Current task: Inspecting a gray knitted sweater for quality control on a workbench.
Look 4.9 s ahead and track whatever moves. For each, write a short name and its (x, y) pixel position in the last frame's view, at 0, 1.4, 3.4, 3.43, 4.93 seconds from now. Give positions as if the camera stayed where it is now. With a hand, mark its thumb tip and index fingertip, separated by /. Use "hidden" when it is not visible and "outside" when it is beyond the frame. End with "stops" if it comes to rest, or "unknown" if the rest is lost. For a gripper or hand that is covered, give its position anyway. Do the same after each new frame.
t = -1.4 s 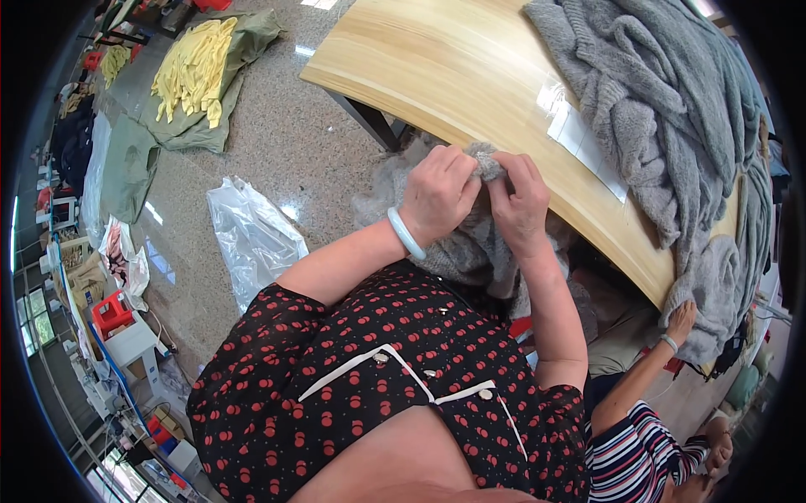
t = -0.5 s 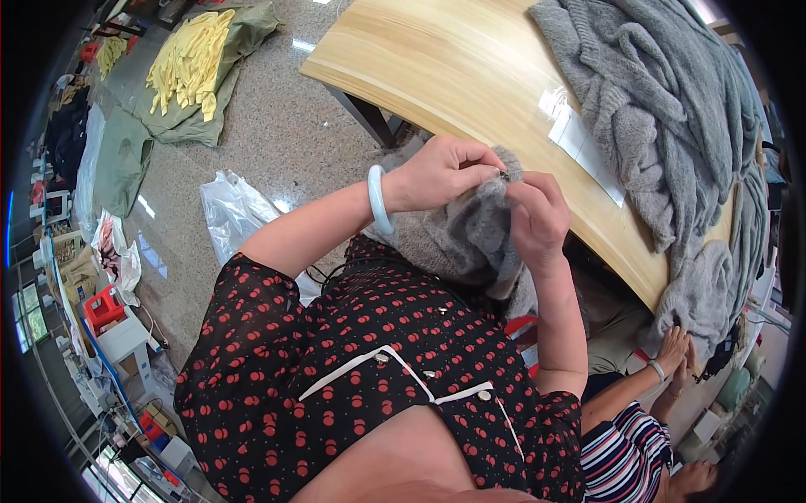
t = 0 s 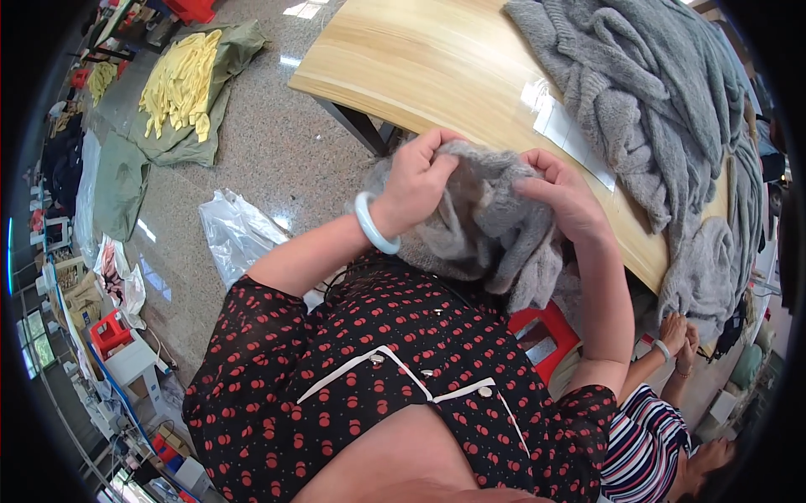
gray knitted sweater: (481, 216) (476, 226) (484, 230) (484, 230) (472, 237)
left hand: (457, 153)/(465, 146) (458, 185)/(461, 182) (504, 167)/(508, 160) (503, 169)/(505, 161) (472, 159)/(480, 153)
right hand: (520, 180)/(515, 163) (534, 211)/(534, 188) (528, 191)/(520, 164) (526, 190)/(517, 164) (506, 178)/(495, 149)

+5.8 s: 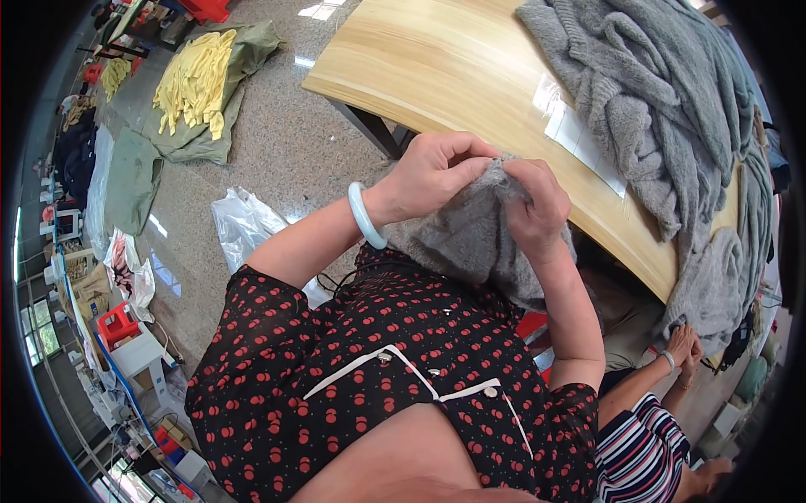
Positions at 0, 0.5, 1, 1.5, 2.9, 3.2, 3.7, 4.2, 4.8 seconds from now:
gray knitted sweater: (472, 233) (470, 233) (481, 226) (490, 222) (492, 229) (485, 230) (503, 241) (512, 220) (517, 223)
left hand: (484, 167)/(495, 159) (484, 165)/(491, 166) (456, 203)/(462, 198) (453, 226)/(459, 225) (459, 216)/(461, 217) (485, 196)/(489, 191) (493, 172)/(491, 168) (498, 174)/(516, 173) (511, 161)/(524, 161)
right hand: (515, 188)/(508, 162) (511, 188)/(498, 174) (542, 180)/(529, 149) (577, 201)/(566, 173) (593, 220)/(590, 188) (520, 214)/(524, 190) (507, 180)/(508, 167) (571, 213)/(576, 177) (605, 202)/(607, 181)

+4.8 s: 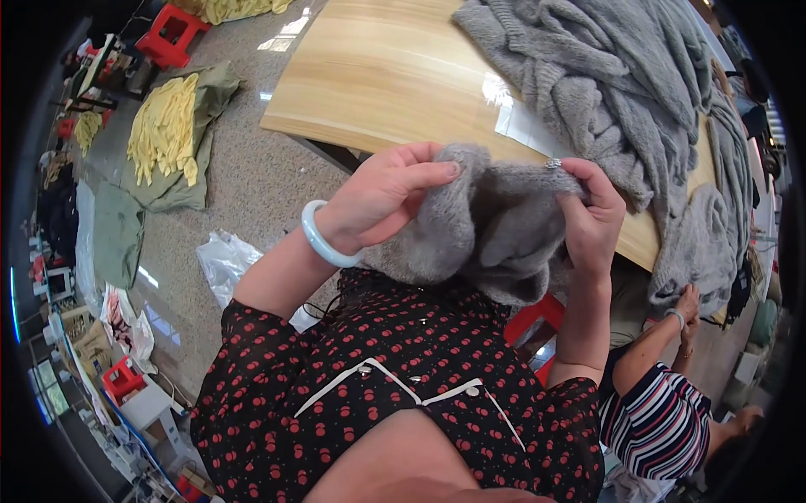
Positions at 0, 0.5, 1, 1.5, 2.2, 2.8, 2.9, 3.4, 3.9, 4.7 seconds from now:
gray knitted sweater: (472, 224) (455, 232) (449, 241) (442, 240) (447, 244) (439, 235) (436, 234) (448, 226) (453, 223) (445, 233)
left hand: (452, 166)/(466, 163) (459, 175)/(474, 161) (445, 184)/(450, 167) (429, 184)/(450, 166) (440, 177)/(451, 162) (450, 165)/(460, 162) (443, 153)/(458, 161) (426, 207)/(434, 203) (419, 198)/(422, 194) (449, 183)/(453, 181)
right hand: (559, 186)/(556, 165) (497, 190)/(488, 169) (474, 185)/(464, 164) (481, 183)/(453, 157) (471, 177)/(462, 158) (481, 181)/(473, 163) (483, 179)/(471, 163) (489, 163)/(479, 141) (514, 173)/(501, 146) (464, 188)/(465, 175)

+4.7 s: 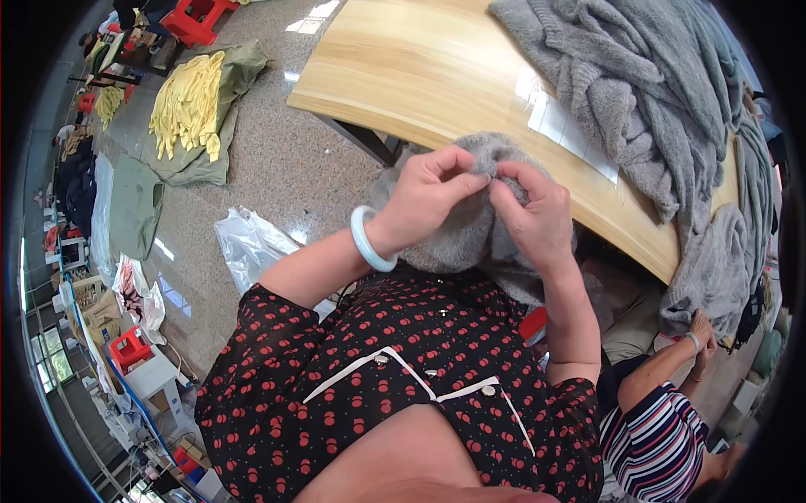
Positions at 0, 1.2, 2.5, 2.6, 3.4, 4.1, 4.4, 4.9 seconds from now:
gray knitted sweater: (472, 229) (526, 234) (551, 244) (560, 248) (559, 224) (458, 253) (474, 261) (466, 250)
left hand: (482, 178)/(485, 177) (515, 208)/(539, 184) (471, 200)/(478, 193) (470, 204)/(477, 198) (482, 209)/(508, 205) (488, 204)/(504, 190) (488, 193)/(496, 184) (503, 185)/(514, 173)
right hand: (496, 184)/(498, 172) (598, 197)/(596, 182) (502, 227)/(506, 216) (499, 230)/(504, 221) (514, 229)/(514, 199) (523, 203)/(513, 180) (515, 191)/(514, 174) (528, 205)/(524, 183)

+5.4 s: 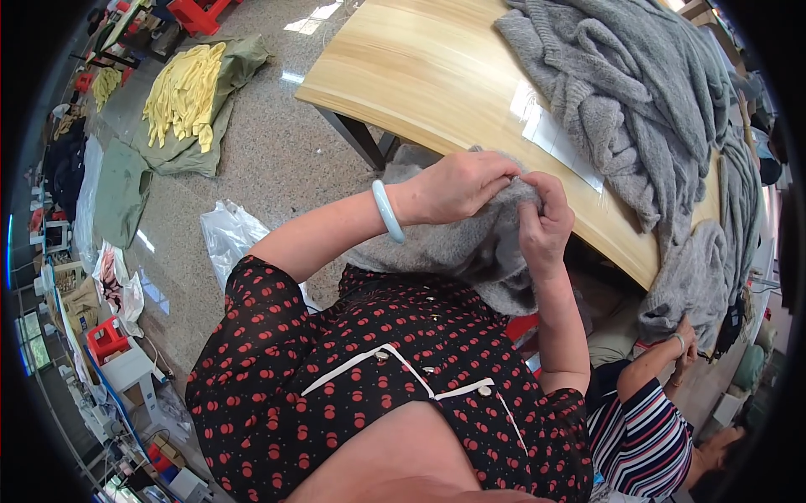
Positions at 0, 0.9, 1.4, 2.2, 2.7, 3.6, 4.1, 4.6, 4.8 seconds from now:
gray knitted sweater: (469, 241) (469, 232) (472, 234) (468, 225) (459, 218) (641, 262) (583, 186) (271, 240) (266, 286)
left hand: (506, 186)/(520, 173) (448, 200)/(451, 192) (441, 209)/(442, 214) (422, 251)/(415, 251) (461, 239)/(463, 208) (610, 291)/(685, 188) (579, 238)/(602, 189) (217, 258)/(233, 249) (245, 295)/(252, 295)
right hand: (525, 200)/(526, 178) (540, 203)/(536, 181) (551, 231)/(549, 212) (532, 296)/(526, 274) (435, 268)/(449, 217) (593, 271)/(612, 232) (576, 211)/(598, 158) (510, 139)/(518, 104) (511, 151)/(519, 120)

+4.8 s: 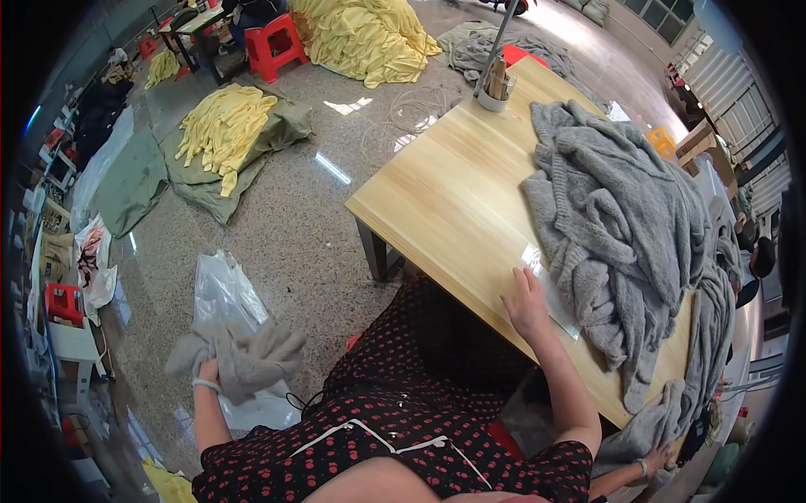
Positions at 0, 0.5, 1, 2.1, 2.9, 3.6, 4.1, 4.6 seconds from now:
gray knitted sweater: (242, 355) (268, 349) hidden hidden hidden hidden hidden hidden
gray knitted sweater: hidden hidden hidden (622, 188) (633, 193) (657, 212) (638, 269) (623, 266)
left hand: (220, 355)/(225, 357) (249, 303)/(246, 303) (417, 23)/(403, 17) (422, 235)/(424, 232) (422, 269)/(423, 267) (478, 261)/(478, 260) (578, 267)/(580, 278) (558, 257)/(562, 251)
right hand: (506, 298)/(518, 272) (505, 314)/(515, 293) (504, 316)/(512, 296) (612, 255)/(621, 239) (645, 202)/(649, 189) (654, 230)/(654, 225) (556, 321)/(558, 313) (611, 308)/(615, 299)

